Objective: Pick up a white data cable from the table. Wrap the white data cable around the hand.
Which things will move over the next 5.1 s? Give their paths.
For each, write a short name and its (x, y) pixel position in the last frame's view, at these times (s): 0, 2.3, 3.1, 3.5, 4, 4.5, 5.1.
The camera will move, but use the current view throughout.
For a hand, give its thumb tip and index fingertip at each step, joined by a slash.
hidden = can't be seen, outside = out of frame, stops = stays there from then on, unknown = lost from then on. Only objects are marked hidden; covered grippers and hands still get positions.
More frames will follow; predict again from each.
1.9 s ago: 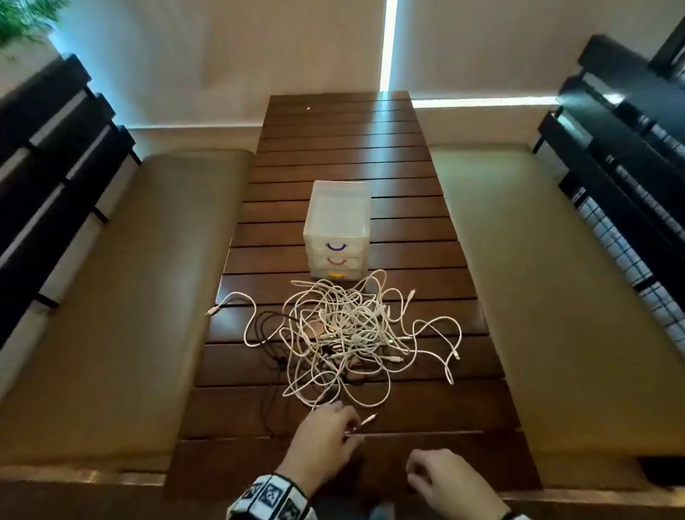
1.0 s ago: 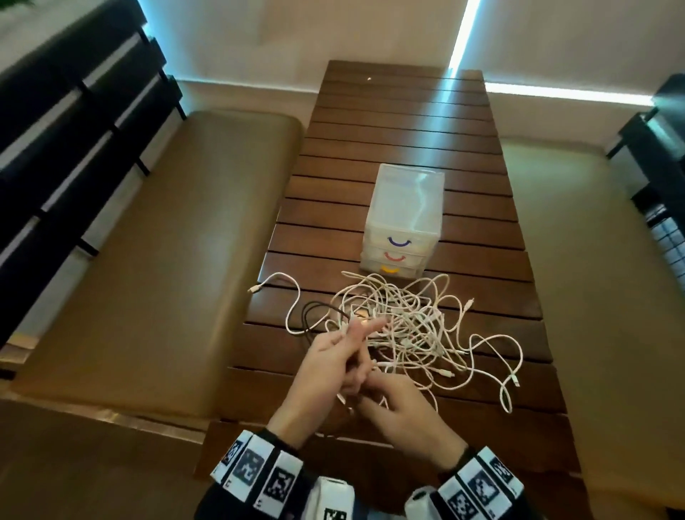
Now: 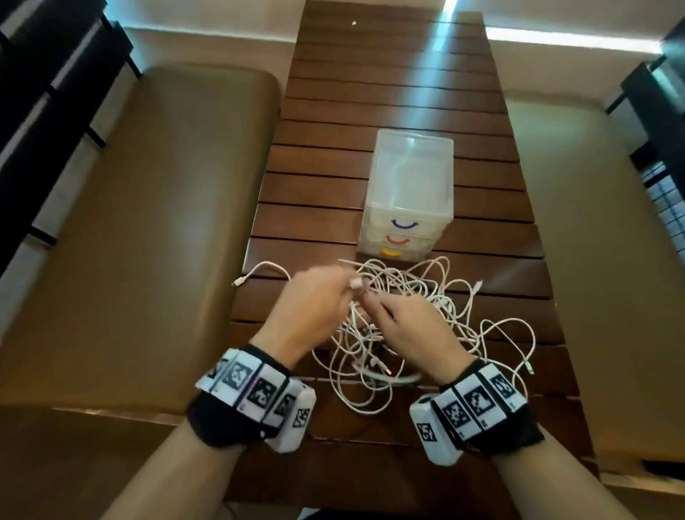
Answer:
white data cable: (356, 287) outside (206, 298) (235, 284) (312, 287) (324, 284) (356, 280)
white data cable: (268, 265) (268, 265) (264, 265) (276, 295) (353, 295) (344, 316) (281, 298)
left hand: (356, 281)/(353, 298) outside (208, 282)/(222, 303) (256, 271)/(279, 287) (327, 268)/(368, 293) (341, 268)/(384, 297) (374, 262)/(396, 290)
right hand: (363, 299)/(369, 324) (154, 308)/(159, 306) (267, 294)/(277, 289) (279, 269)/(274, 271) (358, 318)/(343, 298) (357, 330)/(337, 309) (376, 304)/(393, 332)

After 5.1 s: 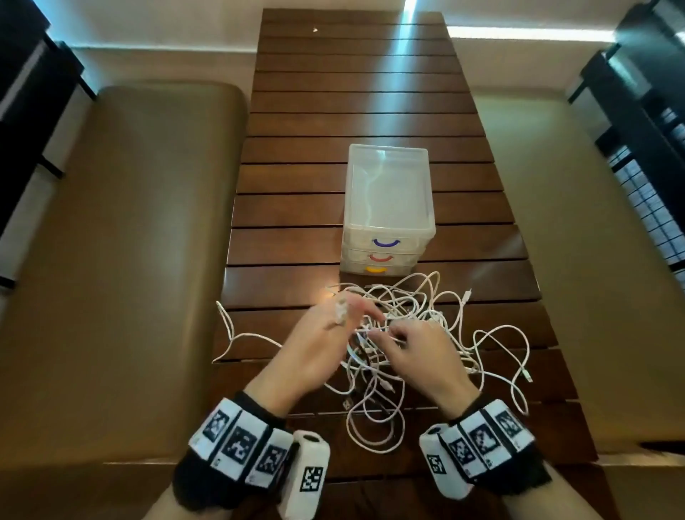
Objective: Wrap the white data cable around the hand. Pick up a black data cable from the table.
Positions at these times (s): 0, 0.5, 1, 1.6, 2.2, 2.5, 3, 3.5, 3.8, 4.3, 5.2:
white data cable: (340, 313) (326, 307) (294, 307) (278, 307) (334, 349) (271, 317) (343, 351) (267, 302) (286, 301) (342, 351) (267, 328)
white data cable: (262, 338) (253, 334) (228, 336) (314, 326) (243, 361) (302, 383) (244, 357) (318, 353) (317, 304) (252, 354) (310, 339)
tangle of white cables: (407, 327) (407, 327) (418, 329) (422, 339) (422, 339) (422, 339) (422, 339) (422, 339) (422, 339) (422, 339) (392, 341)
left hand: (358, 293)/(384, 317) (347, 289)/(334, 342) (309, 289)/(320, 268) (300, 288)/(300, 330) (345, 339)/(362, 355) (293, 298)/(313, 312) (348, 339)/(361, 329) (302, 289)/(268, 333) (293, 296)/(307, 295) (359, 346)/(336, 366) (287, 311)/(276, 353)
right hand: (365, 332)/(385, 358) (363, 341)/(379, 375) (353, 333)/(379, 370) (339, 333)/(355, 361) (340, 343)/(338, 356) (348, 350)/(364, 367) (346, 337)/(346, 349) (360, 337)/(369, 360) (346, 329)/(360, 349) (347, 358)/(348, 362) (388, 340)/(371, 319)

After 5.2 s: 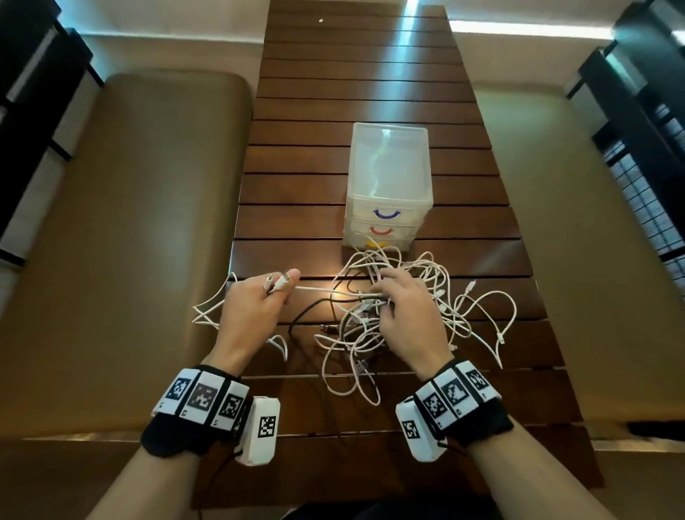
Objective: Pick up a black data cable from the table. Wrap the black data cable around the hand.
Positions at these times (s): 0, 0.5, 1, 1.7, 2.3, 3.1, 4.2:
white data cable: (275, 284) (298, 285) (325, 330) (289, 309) (189, 277) (55, 296) (287, 302)
white data cable: (316, 289) (312, 316) (253, 313) (232, 312) (217, 295) (124, 317) (226, 327)
black data cable: (308, 314) (308, 314) (308, 314) (308, 314) (308, 314) (308, 314) (311, 338)
left hand: (294, 269)/(283, 307) (307, 275)/(316, 269) (336, 338)/(315, 340) (314, 323)/(314, 322) (179, 280)/(180, 296) outside (307, 299)/(318, 317)
right hand: (387, 303)/(371, 284) (393, 309)/(375, 291) (398, 319)/(381, 305) (354, 314)/(339, 293) (334, 323)/(325, 319) (284, 323)/(278, 322) (331, 348)/(329, 342)

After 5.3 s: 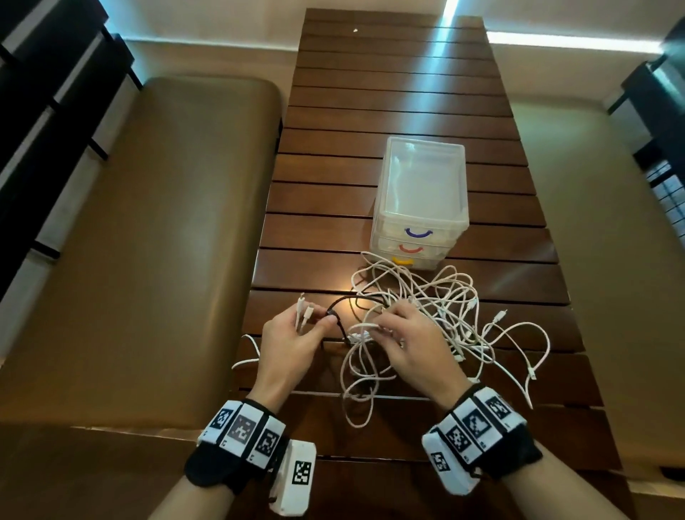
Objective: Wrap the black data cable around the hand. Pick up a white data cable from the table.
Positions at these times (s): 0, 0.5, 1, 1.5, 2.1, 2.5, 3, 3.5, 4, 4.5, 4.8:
white data cable: (302, 312) (311, 303) (323, 313) (313, 319) (287, 306) (295, 309) (295, 313) (292, 311) (184, 247) (343, 310) (343, 325)
white data cable: (248, 352) (246, 351) (251, 346) (245, 346) (237, 357) (246, 344) (252, 339) (252, 340) (254, 331) (256, 322) (249, 334)
black data cable: (340, 302) (345, 300) (344, 308) (339, 348) (324, 324) (320, 317) (309, 317) (329, 329) (317, 293) (354, 304) (347, 301)
left hand: (333, 317)/(331, 315) (334, 310)/(327, 317) (344, 318)/(339, 323) (355, 344)/(346, 309) (307, 300)/(323, 296) (308, 296)/(333, 293) (330, 297)/(358, 312) (308, 286)/(347, 287) (198, 214)/(248, 274) (363, 296)/(374, 288) (354, 319)/(343, 344)
right hand: (371, 331)/(366, 328) (390, 329)/(371, 314) (374, 293)/(364, 300) (371, 286)/(367, 288) (327, 327)/(318, 314) (323, 320)/(318, 298) (327, 321)/(335, 308) (320, 331)/(324, 313) (368, 298)/(376, 318) (353, 304)/(344, 318) (347, 348)/(349, 349)

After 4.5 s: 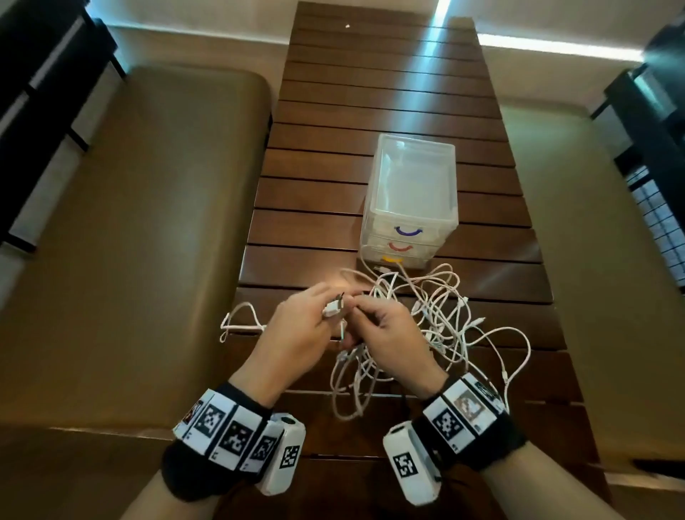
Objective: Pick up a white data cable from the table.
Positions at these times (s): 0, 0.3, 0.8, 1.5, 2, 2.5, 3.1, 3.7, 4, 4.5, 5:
white data cable: (333, 308) (332, 323) (201, 247) (318, 356) (344, 357) (322, 321) (344, 353) (255, 291) (215, 279) (367, 352) (348, 320)
white data cable: (243, 319) (236, 332) (221, 329) (248, 324) (253, 329) (241, 324) (251, 327) (230, 338) (219, 343) (252, 328) (249, 324)
black data cable: (344, 302) (336, 299) (313, 269) (390, 284) (321, 303) (350, 316) (311, 304) (308, 300) (282, 290) (338, 307) (363, 318)
left hand: (353, 294)/(364, 286) (343, 318)/(332, 343) (225, 227)/(247, 259) (352, 310)/(365, 293) (348, 343)/(387, 298) (319, 312)/(332, 318) (327, 341)/(358, 304) (250, 289)/(255, 300) (209, 279)/(217, 287) (350, 340)/(393, 298) (345, 311)/(355, 302)
right hand: (343, 302)/(333, 317) (336, 347)/(337, 347) (366, 329)/(363, 330) (395, 257)/(377, 249) (362, 309)/(350, 315) (361, 338)/(368, 351) (363, 321)/(358, 330) (375, 338)/(372, 343) (378, 333)/(379, 339) (376, 343)/(367, 325) (368, 348)/(366, 351)

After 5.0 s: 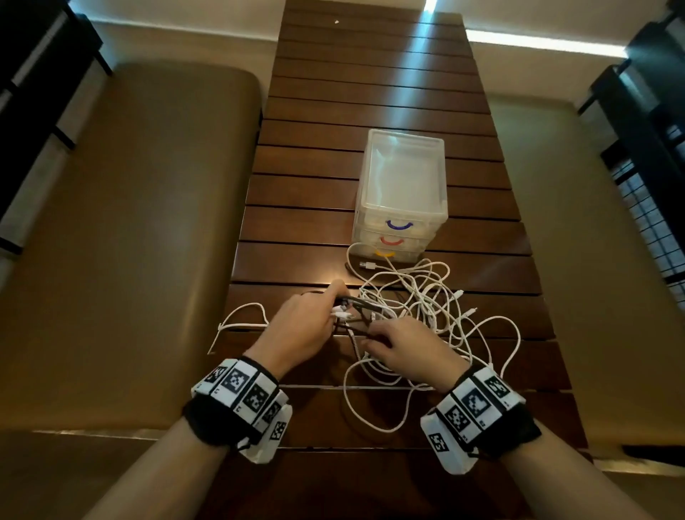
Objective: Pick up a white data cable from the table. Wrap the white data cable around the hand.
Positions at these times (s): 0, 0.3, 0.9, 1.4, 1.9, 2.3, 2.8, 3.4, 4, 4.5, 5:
white data cable: (340, 313) (279, 273) (153, 250) (117, 269) (142, 281) (114, 287) (241, 294) (298, 314) (315, 278) (231, 246) (341, 314)
white data cable: (242, 319) (225, 321) (193, 325) (172, 345) (186, 359) (172, 357) (193, 362) (221, 368) (225, 353) (234, 347) (242, 341)
black data cable: (355, 311) (302, 300) (183, 260) (135, 274) (167, 288) (157, 308) (172, 342) (305, 307) (321, 272) (233, 236) (349, 309)
white data cable: (359, 414) (359, 414) (359, 414) (344, 403) (346, 404) (339, 403) (352, 405) (334, 326) (353, 360) (316, 327) (383, 395)
left hand: (338, 305)/(348, 295) (271, 264)/(278, 260) (151, 246)/(154, 239) (110, 267)/(103, 255) (154, 269)/(157, 271) (126, 272)/(148, 280) (264, 289)/(289, 300) (314, 301)/(336, 324) (332, 266)/(342, 289) (242, 222)/(261, 258) (356, 311)/(365, 302)
right hand: (361, 340)/(359, 344) (370, 338)/(370, 337) (355, 337)/(359, 333) (333, 349)/(340, 339) (336, 354)/(342, 343) (319, 345)/(330, 334) (345, 347)/(354, 339) (336, 329)/(341, 330) (325, 289)/(336, 269) (336, 329)/(346, 351) (355, 319)/(349, 331)

